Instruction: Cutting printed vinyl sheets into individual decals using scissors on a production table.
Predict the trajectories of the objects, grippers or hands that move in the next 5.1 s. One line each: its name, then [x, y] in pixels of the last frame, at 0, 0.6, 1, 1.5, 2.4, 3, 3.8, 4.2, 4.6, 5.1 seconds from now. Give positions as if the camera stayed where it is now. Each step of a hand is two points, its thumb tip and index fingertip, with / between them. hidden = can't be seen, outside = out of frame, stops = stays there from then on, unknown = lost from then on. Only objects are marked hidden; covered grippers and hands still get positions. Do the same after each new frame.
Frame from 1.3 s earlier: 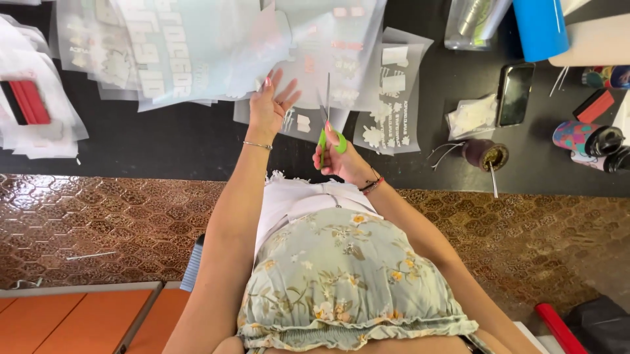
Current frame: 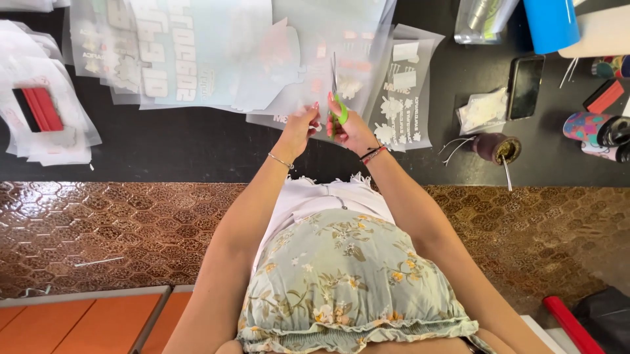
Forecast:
green-handled scissors: [336, 96] [392, 36] [363, 105] [469, 133] [448, 128] [444, 120] [404, 114] [411, 123] [406, 118] [391, 52]
large translucent printed vinyl sheet: [222, 54] [216, 57] [235, 72] [393, 30] [338, 6] stops
narrow vinyl strip of small decals: [362, 54] [386, 23] [359, 80] [422, 93] [410, 91] stops
large translucent printed vinyl sheet: hidden hidden [158, 20] [158, 20] [158, 20] [158, 20] [163, 18] [159, 1] outside [282, 56]
left hand: [319, 103]/[319, 115] [294, 143]/[289, 124] [278, 130]/[270, 100] [330, 69]/[372, 37] [232, 72]/[223, 76] [215, 88]/[215, 90] [231, 71]/[220, 73] [223, 5]/outside outside [349, 49]/[335, 53]
right hand: [327, 93]/[329, 119] [363, 51]/[374, 49] [355, 121]/[365, 123] [445, 131]/[447, 128] [429, 132]/[440, 137] [425, 128]/[431, 134] [388, 127]/[393, 126] [396, 133]/[398, 134] [389, 128]/[392, 133] [368, 76]/[377, 73]

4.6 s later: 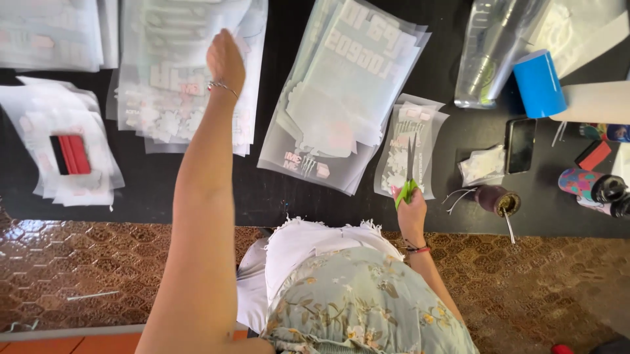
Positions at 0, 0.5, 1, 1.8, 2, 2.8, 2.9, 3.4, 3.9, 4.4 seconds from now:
green-handled scissors: [409, 180] [396, 123] [410, 106] [355, 213] [358, 213] [350, 206] [348, 206] [344, 215] [358, 223] [356, 222]
large translucent printed vinyl sheet: [192, 67] [299, 127] [305, 138] [288, 133] [287, 137] [264, 137] [257, 130] [291, 152] [303, 162] [294, 166]
left hand: [225, 57]/[235, 52] [359, 124]/[346, 125] [322, 170]/[334, 175] [328, 165]/[325, 157] [326, 168]/[322, 160] [317, 133]/[306, 117] [318, 117]/[323, 113] [316, 171]/[315, 167] [326, 192]/[331, 188] [337, 182]/[338, 182]
right hand: [394, 188]/[396, 192] [375, 142]/[383, 140] [395, 120]/[399, 122] [357, 216]/[345, 242] [356, 217]/[345, 242] [351, 214]/[340, 236] [349, 213]/[337, 236] [341, 218]/[332, 240] [354, 229]/[353, 250] [346, 233]/[353, 250]

